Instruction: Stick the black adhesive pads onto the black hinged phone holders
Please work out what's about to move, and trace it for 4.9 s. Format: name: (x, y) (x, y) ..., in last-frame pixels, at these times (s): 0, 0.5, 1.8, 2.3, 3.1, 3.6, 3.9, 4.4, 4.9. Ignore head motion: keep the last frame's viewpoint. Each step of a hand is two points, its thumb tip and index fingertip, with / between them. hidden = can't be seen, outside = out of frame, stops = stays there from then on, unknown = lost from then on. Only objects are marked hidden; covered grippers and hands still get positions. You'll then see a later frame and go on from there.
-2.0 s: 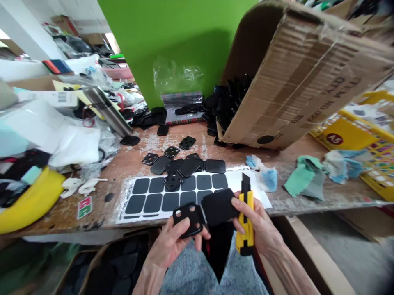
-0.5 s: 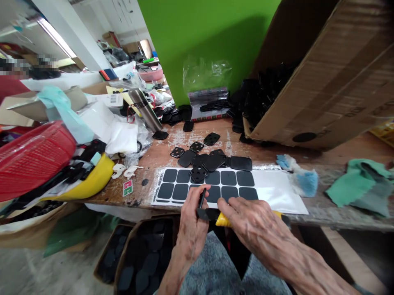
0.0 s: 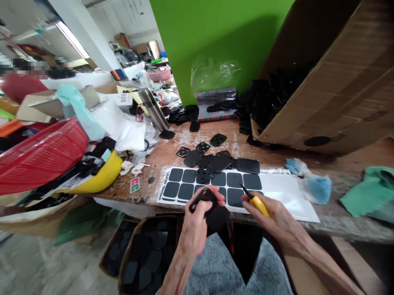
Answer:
yellow utility knife: (259, 205) (270, 228) (276, 196) (247, 232) (280, 219) (291, 227) (286, 232) (277, 233) (264, 214)
black hinged phone holder: (211, 209) (221, 199) (233, 172) stops
black hinged phone holder: hidden hidden (246, 183) (228, 204) (236, 202) (240, 209) (240, 203) (233, 199) (208, 202)
left hand: (211, 202)/(217, 191) (200, 186)/(207, 178) (248, 192)/(243, 170) unknown
right hand: (246, 205)/(244, 205) (256, 209)/(251, 205) (260, 184)/(259, 186) (252, 226)/(236, 209) (262, 212)/(262, 209) (280, 205)/(274, 205) (279, 205)/(274, 208) (272, 209)/(268, 213) (250, 210)/(246, 198)

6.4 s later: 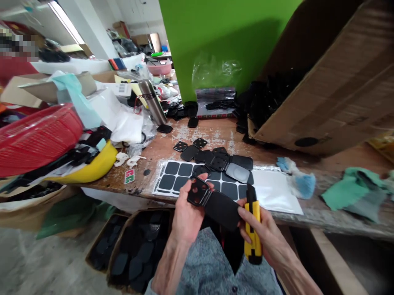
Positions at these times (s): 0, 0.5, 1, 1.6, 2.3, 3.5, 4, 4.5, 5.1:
yellow utility knife: (253, 227) (252, 229) (239, 216) (229, 229) (252, 241) (253, 173) (291, 168) (292, 174) (292, 174)
black hinged phone holder: (211, 202) (214, 205) (198, 205) (205, 216) (207, 209) (223, 157) (221, 155) (221, 155) (216, 153)
left hand: (193, 184)/(204, 177) (184, 191)/(196, 181) (198, 200)/(202, 185) (211, 217)/(218, 200) (185, 194)/(196, 183) (212, 156)/(211, 147) (199, 152)/(195, 143) (202, 150)/(200, 141) (193, 134)/(194, 132)
right hand: (241, 207)/(238, 205) (241, 209)/(238, 207) (233, 220)/(225, 208) (244, 238)/(221, 229) (241, 225)/(234, 220) (242, 158)/(243, 160) (284, 164)/(289, 164) (238, 173)/(237, 159) (236, 160)/(231, 148)

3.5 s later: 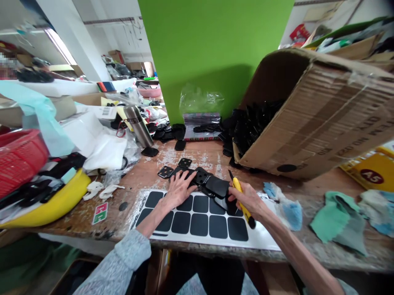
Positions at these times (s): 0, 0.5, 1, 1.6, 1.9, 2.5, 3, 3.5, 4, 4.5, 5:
yellow utility knife: (242, 201) (277, 191) (279, 197) stops
black hinged phone holder: (211, 183) (209, 181) (209, 181) (203, 179) stops
black hinged phone holder: (180, 145) (180, 145) (180, 145) (180, 145) (180, 142) (187, 153) (203, 184) (204, 215) (205, 221) (204, 220) (200, 222)
left hand: (198, 185)/(198, 173) (185, 179)/(181, 168) (189, 177)/(186, 166) (180, 159)/(181, 156) (184, 142)/(179, 139) (180, 149)/(190, 150) (202, 185)/(202, 173) (200, 214)/(207, 205) (196, 218)/(205, 232) (194, 219)/(204, 236) (191, 223)/(199, 238)
right hand: (229, 187)/(231, 189) (270, 191)/(276, 190) (227, 203)/(225, 186) (224, 187)/(218, 174) (224, 186)/(218, 171) (224, 181)/(219, 172) (215, 201)/(211, 190) (222, 226)/(212, 211) (233, 217)/(228, 218) (246, 220)/(235, 206) (257, 212)/(244, 201)

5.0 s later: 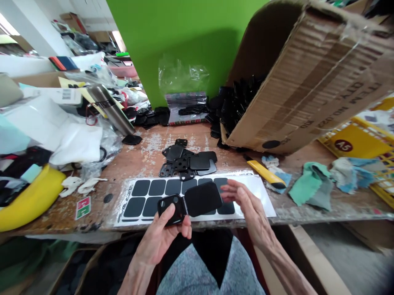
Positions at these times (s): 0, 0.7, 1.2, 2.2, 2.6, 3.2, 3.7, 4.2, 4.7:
black hinged phone holder: (187, 204) (188, 201) (197, 201) (217, 198) (216, 197) (213, 196) (199, 204) (195, 208) (200, 202)
blue and white cloth: (275, 174) (275, 174) (275, 174) (275, 174) (275, 170) (300, 193) (219, 195) (218, 203) (246, 211)
green cloth: (313, 185) (313, 185) (315, 182) (351, 185) (332, 186) stops
left hand: (177, 207)/(185, 220) (184, 192)/(188, 184) (193, 198)/(194, 185) (210, 195)/(209, 182) (208, 193)/(207, 182) (204, 191)/(208, 181) (193, 199)/(198, 187) (190, 203)/(193, 191) (193, 199)/(196, 186)
right hand: (241, 189)/(230, 181) (220, 203)/(213, 206) (327, 172)/(327, 168) (292, 169)/(289, 166) (283, 164)/(278, 162) (317, 181)/(310, 172) (222, 205)/(214, 191) (217, 200)/(207, 189) (249, 196)/(241, 184)

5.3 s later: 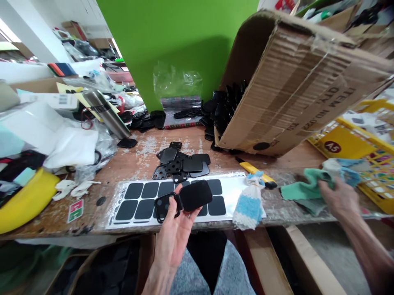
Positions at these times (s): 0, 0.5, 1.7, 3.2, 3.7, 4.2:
black hinged phone holder: (182, 201) (185, 204) (161, 213) (155, 219) (150, 221) (153, 218)
green cloth: (310, 188) (282, 197) (163, 212) (147, 221) (165, 223) hidden
left hand: (174, 199)/(178, 186) (180, 201)/(185, 186) (152, 211)/(163, 195) (155, 213)/(168, 199) (141, 218)/(150, 205) (150, 207)/(161, 198)
right hand: (317, 176)/(324, 185) (274, 200)/(280, 174) (189, 211)/(182, 191) (169, 208)/(165, 191) (195, 181)/(196, 196) unknown

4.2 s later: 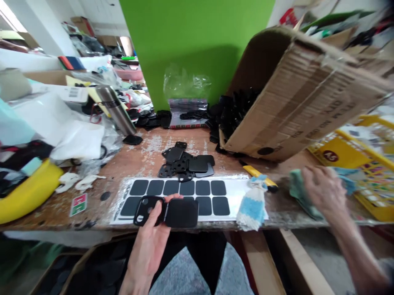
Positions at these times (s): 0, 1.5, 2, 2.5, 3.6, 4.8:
yellow utility knife: (259, 176) (251, 171) (245, 162) (200, 207) (218, 220) (230, 172)
black hinged phone holder: (166, 212) (181, 216) (179, 197) (183, 203) (180, 202) (157, 164)
pile of black phone holders: (179, 161) (179, 161) (179, 161) (179, 161) (179, 161) (189, 165)
left hand: (164, 201)/(173, 194) (181, 197)/(182, 191) (177, 186)/(185, 181) (186, 193)/(190, 184) (165, 182)/(173, 175) (190, 149)/(188, 145)

